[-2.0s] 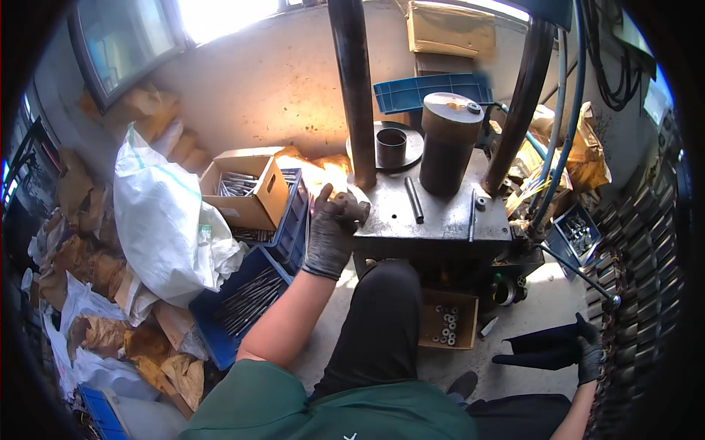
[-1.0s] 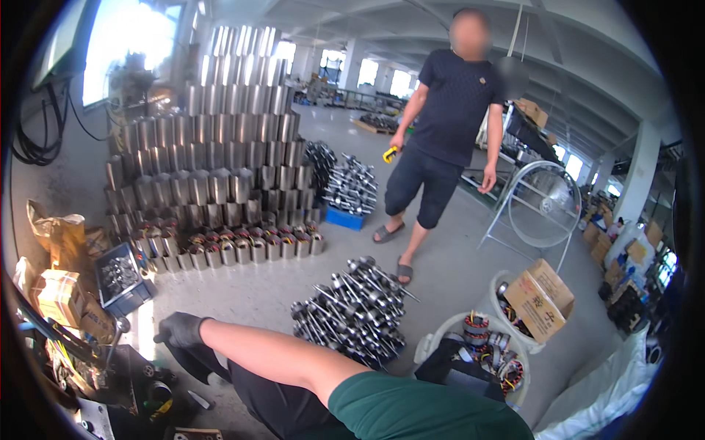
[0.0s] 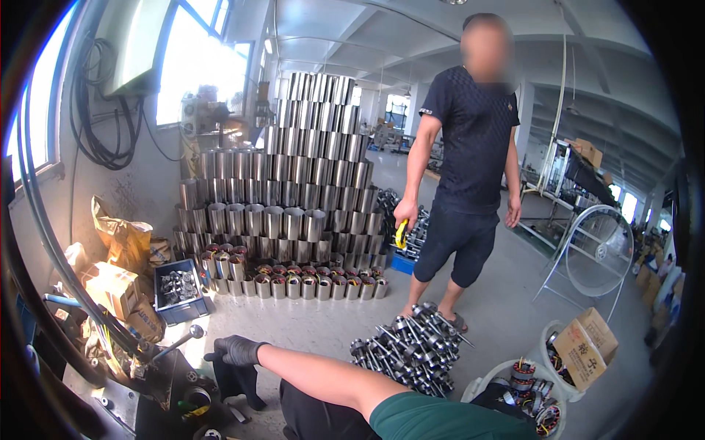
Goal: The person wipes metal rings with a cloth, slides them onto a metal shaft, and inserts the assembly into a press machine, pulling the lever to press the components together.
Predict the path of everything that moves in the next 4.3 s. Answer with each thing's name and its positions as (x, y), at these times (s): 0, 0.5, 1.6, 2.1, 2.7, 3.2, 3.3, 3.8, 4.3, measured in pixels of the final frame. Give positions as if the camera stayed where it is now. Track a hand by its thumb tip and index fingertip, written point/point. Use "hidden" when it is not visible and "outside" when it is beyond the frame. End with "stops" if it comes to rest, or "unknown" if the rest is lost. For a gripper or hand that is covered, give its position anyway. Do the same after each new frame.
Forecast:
dark cloth: (235, 379) (240, 385) (228, 419) (224, 415) (218, 409) (205, 417) (209, 417) (229, 416) hidden
round metal die with holes: hidden (212, 439) hidden hidden (202, 430) (193, 426) (192, 426) (182, 421) hidden
left hand: (211, 435)/(215, 435) (213, 436)/(206, 428) (194, 438)/(185, 434) outside/(183, 436) (208, 434)/(194, 426) (211, 433)/(197, 426) (211, 432)/(197, 426) (188, 431)/(172, 423) outside
right hand: (226, 358)/(218, 354) (225, 359)/(215, 357) (181, 423)/(173, 417) (185, 436)/(181, 426) (200, 387)/(188, 385) (192, 427)/(180, 415) (191, 426)/(180, 415) (195, 390)/(189, 387) (168, 389)/(159, 374)

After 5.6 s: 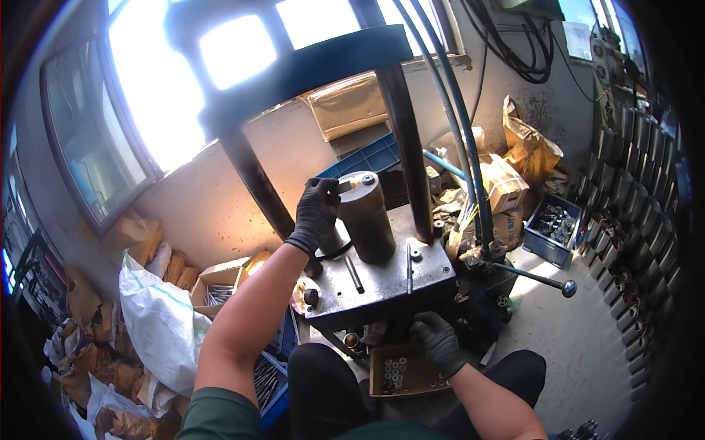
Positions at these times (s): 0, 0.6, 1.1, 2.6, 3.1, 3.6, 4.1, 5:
metal shaft: (409, 268) (409, 268) (409, 268) (402, 270) (412, 271) (449, 306) (447, 328) (439, 315)
small metal ring: hidden hidden hidden hidden (429, 247) (465, 305) hidden hidden
left hand: (342, 198)/(340, 189) (357, 185)/(349, 181) (356, 185)/(346, 180) (413, 289)/(415, 284) (420, 290)/(420, 283) (436, 334)/(445, 324) (433, 348)/(445, 340) (423, 339)/(438, 329)
right hand: (416, 324)/(416, 319) (408, 334)/(408, 329) (407, 336)/(408, 330) (431, 261)/(427, 250) (429, 248)/(428, 239) (468, 306)/(465, 296) (476, 294)/(477, 285) (465, 298)/(454, 304)

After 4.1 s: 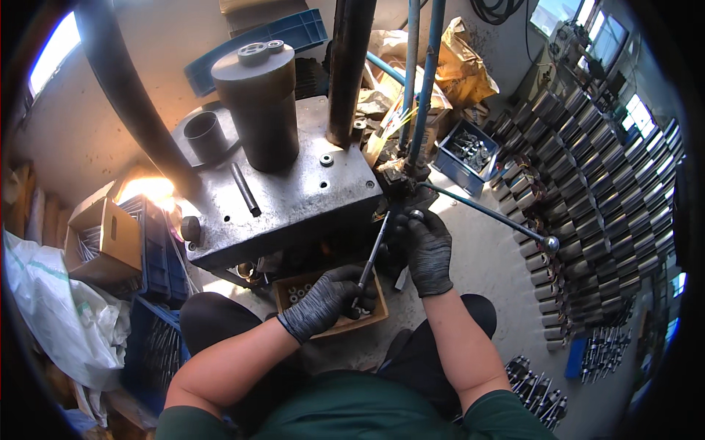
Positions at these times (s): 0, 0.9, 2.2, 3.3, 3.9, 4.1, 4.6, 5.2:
metal shaft: (371, 258) (362, 244) (388, 217) (367, 236) (352, 246) (346, 250) (354, 247) (355, 247)
small metal ring: hidden hidden hidden hidden (316, 216) (325, 217) (340, 223) (350, 236)
left hand: (365, 290)/(374, 276) (350, 279)/(365, 263) (350, 290)/(348, 289) (345, 231)/(349, 221) (324, 218)/(321, 197) (328, 225)/(324, 197) (331, 223)/(330, 201) (353, 242)/(352, 227)
right hand: (411, 220)/(410, 209) (395, 223)/(378, 229) (385, 234)/(380, 227) (378, 244)/(355, 250) (364, 262)/(349, 265) (361, 266)/(348, 267) (367, 263)/(357, 265) (364, 269)/(358, 260)

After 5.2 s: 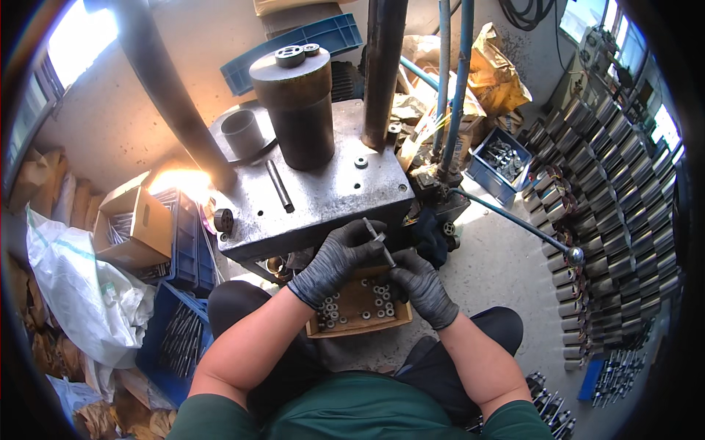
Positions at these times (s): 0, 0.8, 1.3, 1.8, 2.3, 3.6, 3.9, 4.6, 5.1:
metal shaft: (384, 249) (379, 254) (361, 249) (333, 249) (341, 238) (264, 42) (273, 43) (284, 46) (282, 36)
small metal ring: (380, 238) (374, 242) (358, 245) (327, 244) (337, 234) (249, 38) (269, 34) (280, 31) (281, 26)
dark metal tube: (280, 186) (280, 186) (280, 186) (280, 186) (283, 183) (196, 28) (248, 0) outside outside
left hand: (382, 243)/(383, 228) (376, 245)/(378, 236) (360, 242)/(363, 237) (338, 250)/(336, 241) (352, 242)/(348, 229) (268, 34)/(247, 19) (273, 36)/(269, 20) (283, 39)/(287, 24) (288, 30)/(294, 29)
right hand: (392, 271)/(386, 262) (387, 271)/(385, 271) (379, 276)/(375, 276) (352, 230)/(347, 219) (307, 204)/(296, 200) (525, 228)/(537, 193) (515, 236)/(525, 197) (514, 237)/(522, 226) (520, 248)/(514, 229)

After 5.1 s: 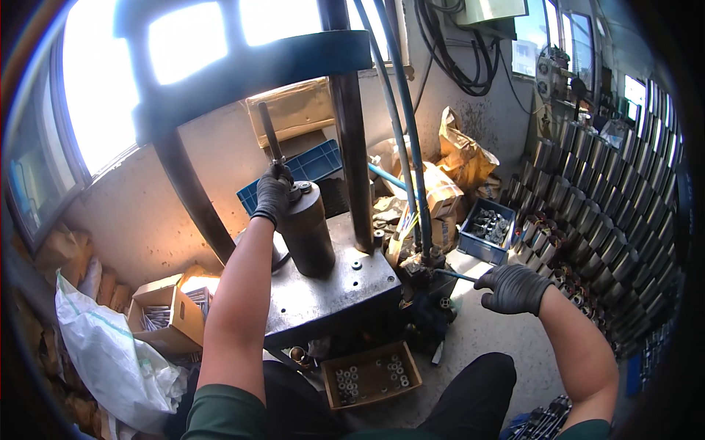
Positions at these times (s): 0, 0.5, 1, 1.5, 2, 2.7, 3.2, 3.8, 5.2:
metal shaft: (281, 170) (279, 173) (280, 175) (280, 173) (280, 170) (282, 172) (288, 170) hidden (286, 184)
dark metal tube: (270, 131) (269, 132) (271, 134) (271, 133) (271, 135) (274, 138) (284, 135) (277, 135) (275, 141)
blue press lever with ball knob: (467, 277) (467, 278) (473, 299) (471, 302) (470, 295) (473, 295) (478, 262) (464, 282) (470, 291)
right hand: (485, 299)/(481, 286) (486, 303)/(481, 291) (491, 343)/(491, 335) (487, 346)/(498, 343) (494, 335)/(493, 330) (496, 335)/(493, 330) (498, 226)/(494, 218) (498, 296)/(489, 286) (495, 328)/(491, 324)

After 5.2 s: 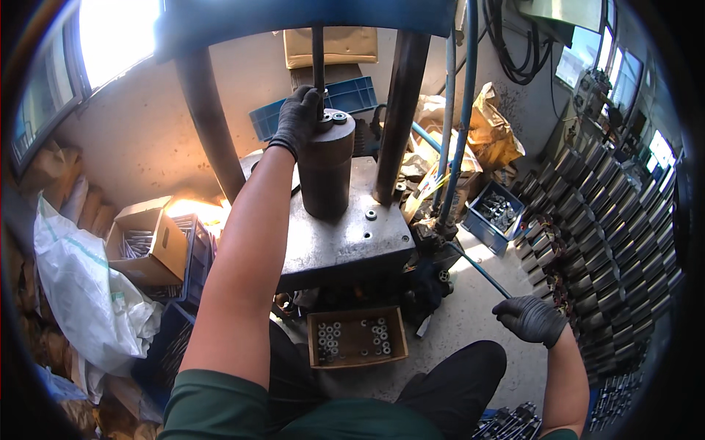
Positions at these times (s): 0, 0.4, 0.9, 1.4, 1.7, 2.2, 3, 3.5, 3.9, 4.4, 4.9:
blue press lever with ball knob: (485, 274) (485, 275) (483, 270) (485, 273) (494, 262) (496, 211) (482, 207) (486, 254) (501, 262) stops
left hand: (318, 92)/(321, 97) (316, 94)/(320, 97) (316, 96)/(322, 97) (315, 95)/(322, 97) (316, 94)/(322, 96) (308, 94)/(313, 92) (289, 104)/(289, 93) (330, 247)/(331, 235) (335, 237)/(327, 231) (340, 233)/(334, 230) (354, 240)/(352, 232)
right hand: (503, 319)/(498, 313) (504, 320)/(499, 312) (505, 314)/(498, 306) (507, 311)/(501, 302) (527, 265)/(525, 257) (523, 131)/(527, 139) (516, 136)/(517, 151) (516, 250)/(523, 244) (395, 267)/(396, 255) (370, 224)/(379, 220) (420, 290)/(418, 286)

